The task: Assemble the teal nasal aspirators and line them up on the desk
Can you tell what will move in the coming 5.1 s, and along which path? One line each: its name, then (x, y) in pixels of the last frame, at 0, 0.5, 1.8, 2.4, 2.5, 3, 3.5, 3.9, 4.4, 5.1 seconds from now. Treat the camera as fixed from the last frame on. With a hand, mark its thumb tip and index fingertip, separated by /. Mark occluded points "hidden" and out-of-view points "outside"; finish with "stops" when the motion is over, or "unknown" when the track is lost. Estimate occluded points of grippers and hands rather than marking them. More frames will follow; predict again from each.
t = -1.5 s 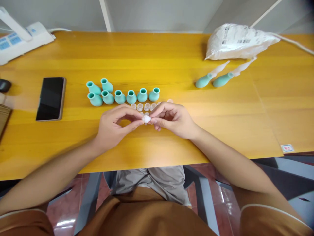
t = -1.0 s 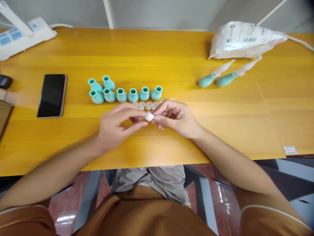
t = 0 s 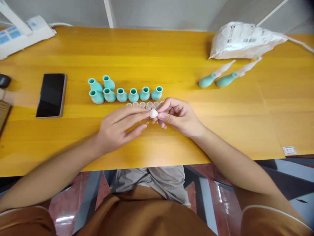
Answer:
white cone nozzle tip: (154, 113) (146, 126) (145, 133) hidden hidden hidden (144, 131) stops
clear plastic connector tube: (156, 117) (169, 110) (186, 91) (185, 93) (184, 94) (174, 107) (163, 117) (193, 98) (214, 65) (188, 89)
small white valve plug: hidden hidden hidden hidden hidden hidden (161, 131) (199, 138) hidden hidden
left hand: (145, 124)/(155, 114) (148, 129)/(150, 125) (146, 132)/(145, 127) (148, 133)/(147, 128) (148, 132)/(147, 128) (150, 135)/(148, 130) (145, 124)/(147, 125) (159, 148)/(159, 150) (215, 141)/(205, 133) (182, 141)/(188, 144)
right hand: (157, 117)/(159, 115) (171, 107)/(169, 109) (181, 95)/(186, 93) (180, 98)/(184, 96) (179, 99)/(183, 97) (169, 112)/(171, 108) (159, 122)/(161, 119) (184, 101)/(189, 99) (221, 59)/(204, 67) (188, 92)/(181, 88)

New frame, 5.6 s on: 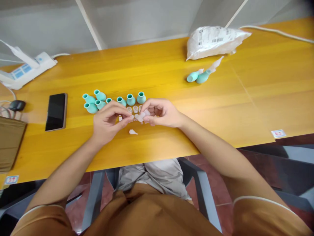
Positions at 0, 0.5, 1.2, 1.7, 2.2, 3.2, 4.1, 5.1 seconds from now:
white cone nozzle tip: (133, 132) (133, 132) (133, 132) (133, 132) (133, 132) (133, 132) (128, 128) (128, 124)
clear plastic connector tube: (143, 116) (136, 125) (138, 127) (139, 127) (139, 127) (140, 120) (140, 122) (145, 121)
small white valve plug: (132, 117) (126, 123) (132, 126) (135, 127) (135, 128) (137, 119) (140, 121) (142, 121)
left hand: (134, 117)/(130, 116) (131, 126)/(129, 124) (136, 130)/(133, 126) (136, 129)/(135, 128) (135, 130)/(138, 127) (128, 126)/(132, 123) (135, 133)/(132, 129) (134, 130)/(127, 124)
right hand: (142, 122)/(141, 114) (134, 132)/(134, 127) (135, 134)/(137, 128) (136, 134)/(139, 130) (136, 134)/(140, 130) (134, 128)/(141, 121) (138, 129)/(138, 122) (140, 130)/(146, 122)

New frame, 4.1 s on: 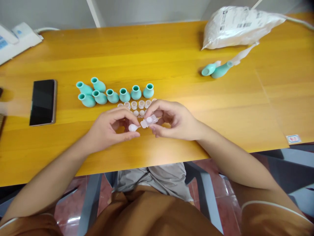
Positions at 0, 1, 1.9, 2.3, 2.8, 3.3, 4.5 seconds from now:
white cone nozzle tip: (133, 128) (134, 123) (135, 120) (136, 122) (137, 124) (138, 127) (137, 126)
left hand: (142, 134)/(139, 129) (142, 131)/(132, 122) (138, 125)/(141, 115) (139, 126)/(134, 124) (140, 127)/(135, 128) (140, 131)/(136, 132) (141, 133)/(137, 125)
right hand: (147, 129)/(147, 121) (148, 131)/(157, 121) (144, 126)/(143, 120) (145, 127)/(143, 121) (144, 130)/(142, 125) (143, 135)/(141, 128) (140, 138)/(140, 133)

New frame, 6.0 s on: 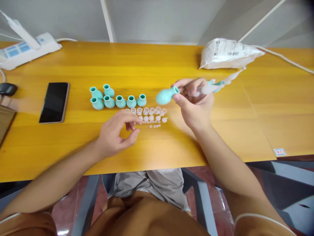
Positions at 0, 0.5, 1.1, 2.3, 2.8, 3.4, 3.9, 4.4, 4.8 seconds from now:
white cone nozzle tip: (210, 88) (175, 112) (170, 112) (166, 117) (167, 119) (164, 121) stops
clear plastic connector tube: (199, 92) (166, 115) (160, 117) (154, 120) (157, 120) stops
small white valve plug: hidden (166, 117) (160, 117) (157, 122) stops
teal rubber bulb: (166, 96) (143, 125) (140, 125) (138, 124) (141, 122) (140, 123) stops
left hand: (138, 129)/(141, 124) (144, 132)/(145, 120) (140, 130)/(144, 121) (139, 129)/(147, 119) (143, 127)/(144, 117) (145, 131)/(145, 119) (145, 134)/(146, 119) (145, 132)/(149, 120) (146, 133)/(150, 125)
right hand: (171, 97)/(188, 96) (148, 130)/(162, 119) (154, 125)/(150, 121) (153, 126)/(154, 119) (156, 125)/(157, 121) (155, 127)/(153, 125) (153, 128)/(152, 123) (152, 129)/(153, 122) (154, 132)/(153, 122)

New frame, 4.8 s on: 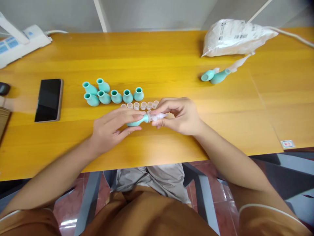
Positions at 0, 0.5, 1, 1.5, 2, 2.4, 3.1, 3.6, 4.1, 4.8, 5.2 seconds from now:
white cone nozzle tip: (161, 116) (161, 117) (161, 115) (161, 113) (160, 114) (155, 116) (156, 118) (167, 103) (197, 79) (199, 58) (199, 58)
clear plastic connector tube: (153, 117) (153, 119) (152, 120) (152, 115) (150, 115) (147, 118) (147, 118) (156, 109) (183, 84) (194, 65) (194, 65)
small white valve plug: (155, 119) (154, 119) (153, 118) (152, 112) (150, 114) (147, 114) (148, 117) (156, 109) (185, 88) hidden hidden
teal rubber bulb: (137, 121) (140, 121) (136, 120) (136, 120) (133, 118) (132, 122) (131, 122) (142, 118) (165, 87) (186, 74) (186, 74)
left hand: (142, 129)/(146, 121) (141, 128)/(148, 127) (138, 131)/(147, 134) (142, 128)/(143, 117) (141, 124)/(141, 115) (139, 123)/(143, 116) (141, 125)/(142, 117) (142, 130)/(144, 113) (141, 129)/(139, 112) (135, 126)/(141, 117) (135, 125)/(142, 118)
right hand: (150, 128)/(149, 117) (151, 130)/(150, 120) (153, 124)/(151, 122) (150, 121)/(150, 116) (144, 126)/(147, 118) (143, 125)/(149, 120) (142, 128)/(146, 121) (152, 118)/(150, 107) (164, 94)/(170, 74) (192, 78)/(195, 64) (196, 83)/(198, 73)

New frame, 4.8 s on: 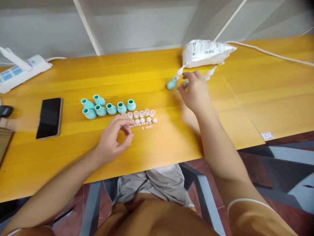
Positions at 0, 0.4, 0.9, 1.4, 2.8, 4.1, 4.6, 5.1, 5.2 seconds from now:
assembled teal nasal aspirator: (186, 84) (189, 83) (188, 76) (176, 81) hidden (198, 74) (214, 66) (204, 69) (201, 69)
left hand: (131, 134)/(135, 125) (131, 132)/(136, 126) (131, 132)/(137, 131) stops
right hand: (178, 87)/(179, 76) (182, 91)/(182, 83) (174, 92)/(178, 88) (180, 89)/(176, 85) unknown

